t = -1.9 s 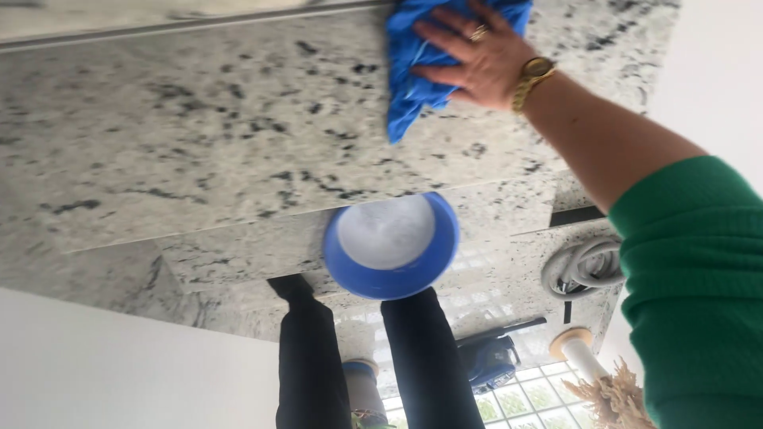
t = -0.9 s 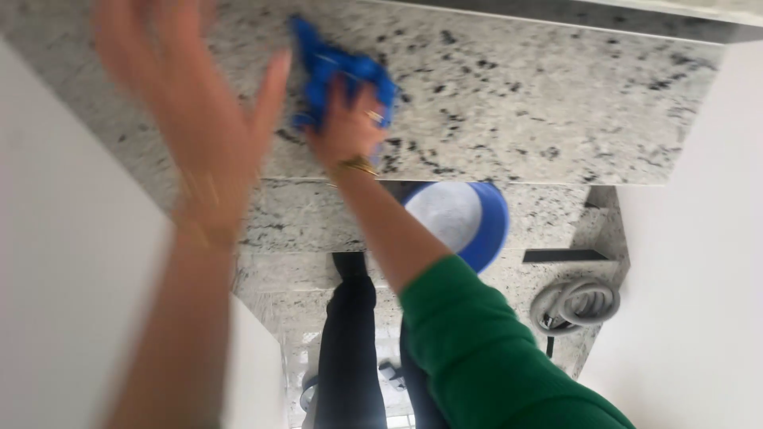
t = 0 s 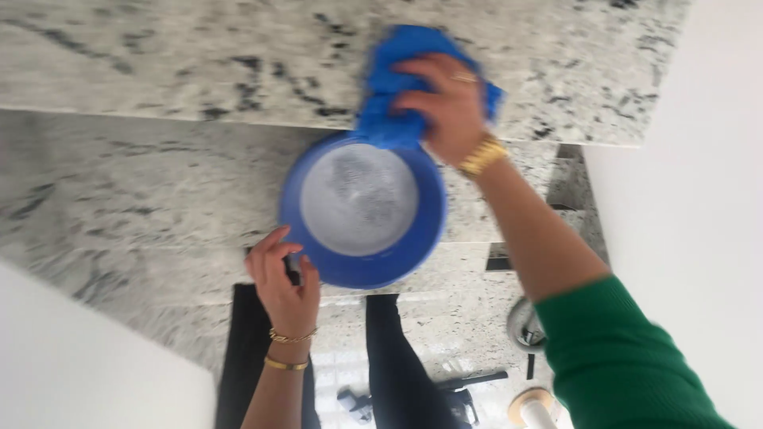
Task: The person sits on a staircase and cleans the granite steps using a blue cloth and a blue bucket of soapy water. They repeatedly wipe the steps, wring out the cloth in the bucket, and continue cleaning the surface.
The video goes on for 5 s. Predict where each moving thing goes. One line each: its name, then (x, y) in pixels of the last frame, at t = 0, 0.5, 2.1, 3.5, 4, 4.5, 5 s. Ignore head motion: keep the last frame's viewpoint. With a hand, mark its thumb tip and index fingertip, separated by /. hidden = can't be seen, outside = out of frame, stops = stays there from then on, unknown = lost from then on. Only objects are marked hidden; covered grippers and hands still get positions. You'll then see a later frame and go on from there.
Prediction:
blue cloth: (417, 81) (673, 10) outside (41, 40) (307, 99) (601, 140) (516, 284)
left hand: (298, 256)/(298, 251) (339, 224)/(330, 208) (275, 222)/(260, 208) (154, 247)/(126, 237) (276, 272)/(258, 262) (366, 363)/(362, 351) (335, 337)/(316, 318)
right hand: (399, 112)/(396, 110) (668, 10)/outside outside outside (295, 139)/(282, 137) (604, 160)/(598, 138) (552, 285)/(535, 259)

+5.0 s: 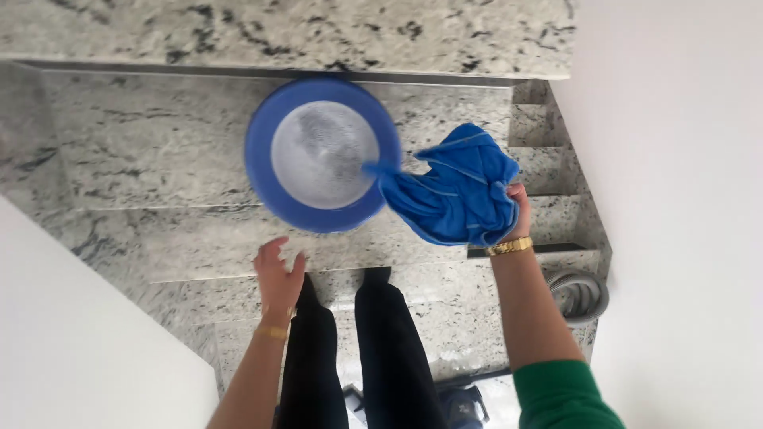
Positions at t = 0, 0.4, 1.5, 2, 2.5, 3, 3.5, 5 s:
blue cloth: (459, 191) (349, 165) (317, 273) (324, 244) (310, 237) (323, 250) (318, 250) (313, 240)
blue plastic bucket: (323, 155) (323, 151) (332, 269) (324, 246) (311, 246) stops
left hand: (302, 254)/(285, 239) (304, 214)/(302, 214) (289, 290)/(289, 290) (279, 257)/(278, 255) (305, 260)/(295, 243) (300, 254)/(296, 247) (301, 249)/(292, 248) (319, 262)/(321, 245)
right hand: (488, 183)/(475, 168) (356, 155)/(373, 140) (321, 304)/(331, 299) (344, 252)/(353, 245) (324, 252)/(320, 228) (338, 248)/(342, 241) (331, 250)/(337, 236) (324, 239)/(326, 237)

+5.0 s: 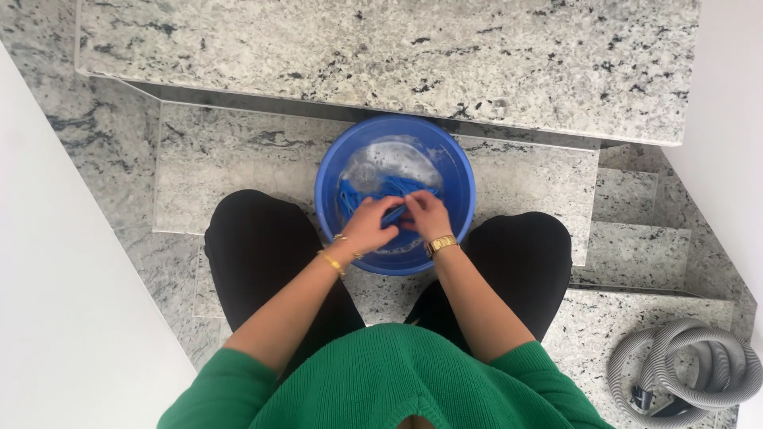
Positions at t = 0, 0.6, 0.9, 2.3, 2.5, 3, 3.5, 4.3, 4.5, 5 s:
blue cloth: (389, 197) (402, 195) (396, 207) (400, 179) (389, 191) (388, 168) (388, 171) (402, 170) (407, 174) (390, 208)
left hand: (394, 230)/(402, 203) (347, 199)/(349, 205) (379, 170)/(380, 166) (379, 177)/(382, 171) (380, 173)/(367, 169) (392, 173)/(385, 164) (371, 194)/(377, 172) (395, 196)/(375, 161) (387, 180)/(366, 153) (386, 235)/(397, 209)
right hand: (405, 196)/(405, 200) (441, 194)/(455, 181) (411, 175)/(411, 159) (402, 192)/(402, 192) (409, 197)/(416, 182) (374, 181)/(387, 185) (400, 187)/(394, 173) (446, 159)/(442, 145) (468, 186)/(464, 184) (397, 169)/(367, 176)

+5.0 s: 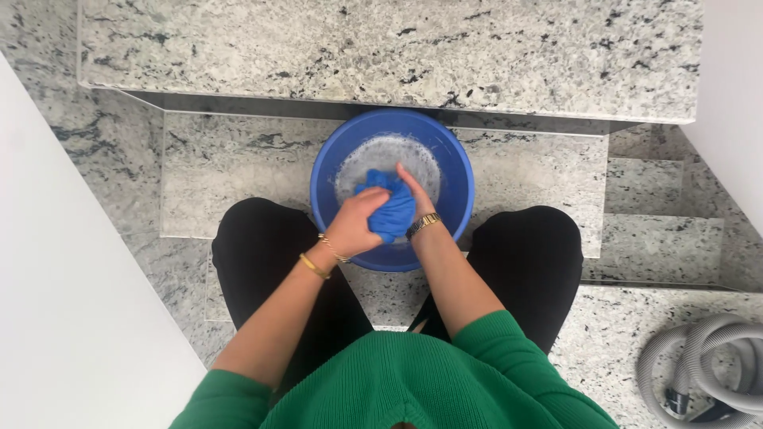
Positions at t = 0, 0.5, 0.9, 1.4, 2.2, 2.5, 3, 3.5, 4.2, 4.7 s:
blue cloth: (390, 205) (376, 197) (368, 196) (403, 202) (396, 190) (397, 177) (405, 193) (407, 202) (398, 189) (390, 196)
left hand: (388, 232)/(396, 206) (378, 227)/(347, 157) (354, 198)/(354, 173) (397, 208)/(393, 181) (372, 168)/(400, 172) (376, 148)/(403, 168) (419, 222)/(408, 187) (421, 242)/(420, 215) (386, 167)/(395, 172) (414, 159)/(430, 178)
right hand: (395, 166)/(367, 175) (416, 160)/(379, 181) (402, 190)/(393, 181) (417, 166)/(393, 176) (399, 182)/(408, 169) (398, 172)/(415, 134) (425, 167)/(396, 186) (415, 172)/(380, 170) (393, 160)/(400, 174) (353, 209)/(374, 212)

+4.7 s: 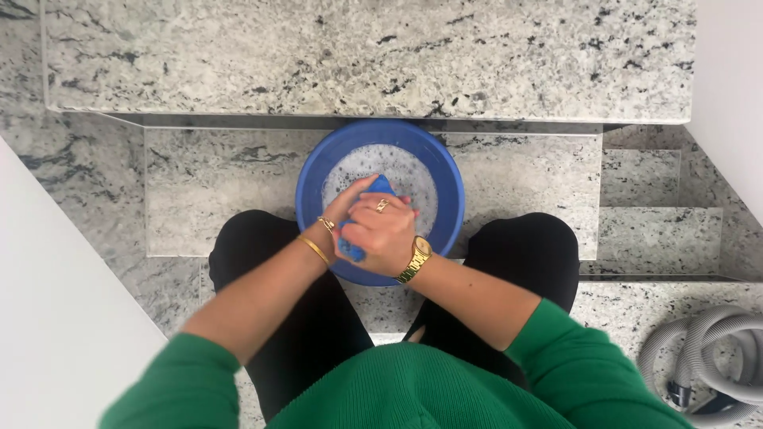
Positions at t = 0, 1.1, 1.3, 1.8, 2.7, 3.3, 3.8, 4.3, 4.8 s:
blue cloth: (367, 219) (396, 202) (389, 205) (400, 196) (378, 215) (713, 176) (562, 101) (506, 54) (500, 52)
left hand: (391, 180)/(410, 198) (409, 212)/(408, 196) (416, 211)/(412, 197) (414, 204)/(408, 192) (364, 192)/(373, 179) (557, 19)/(533, 4) outside (459, 87)/(467, 31) (436, 118)/(484, 26)
right hand: (328, 237)/(351, 237) (343, 235)/(345, 240) (345, 240)/(349, 242) (345, 235)/(350, 241) (417, 209)/(410, 192) outside outside (672, 42)/(721, 56) outside

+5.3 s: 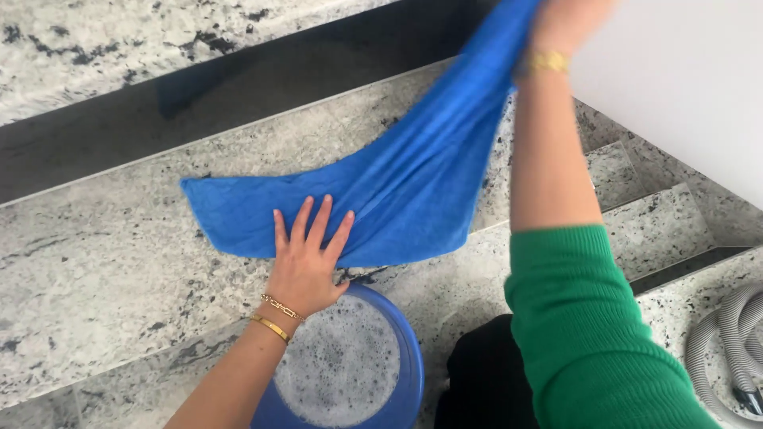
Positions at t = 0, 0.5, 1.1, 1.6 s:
blue cloth: (387, 191) (378, 198) (378, 202) (379, 206)
left hand: (351, 283)/(354, 214) (343, 285)/(352, 218) (350, 285)/(363, 227) (356, 289)/(371, 230)
right hand: outside (506, 86)/(494, 86) (517, 76)/(531, 53) (456, 91)/(445, 80)

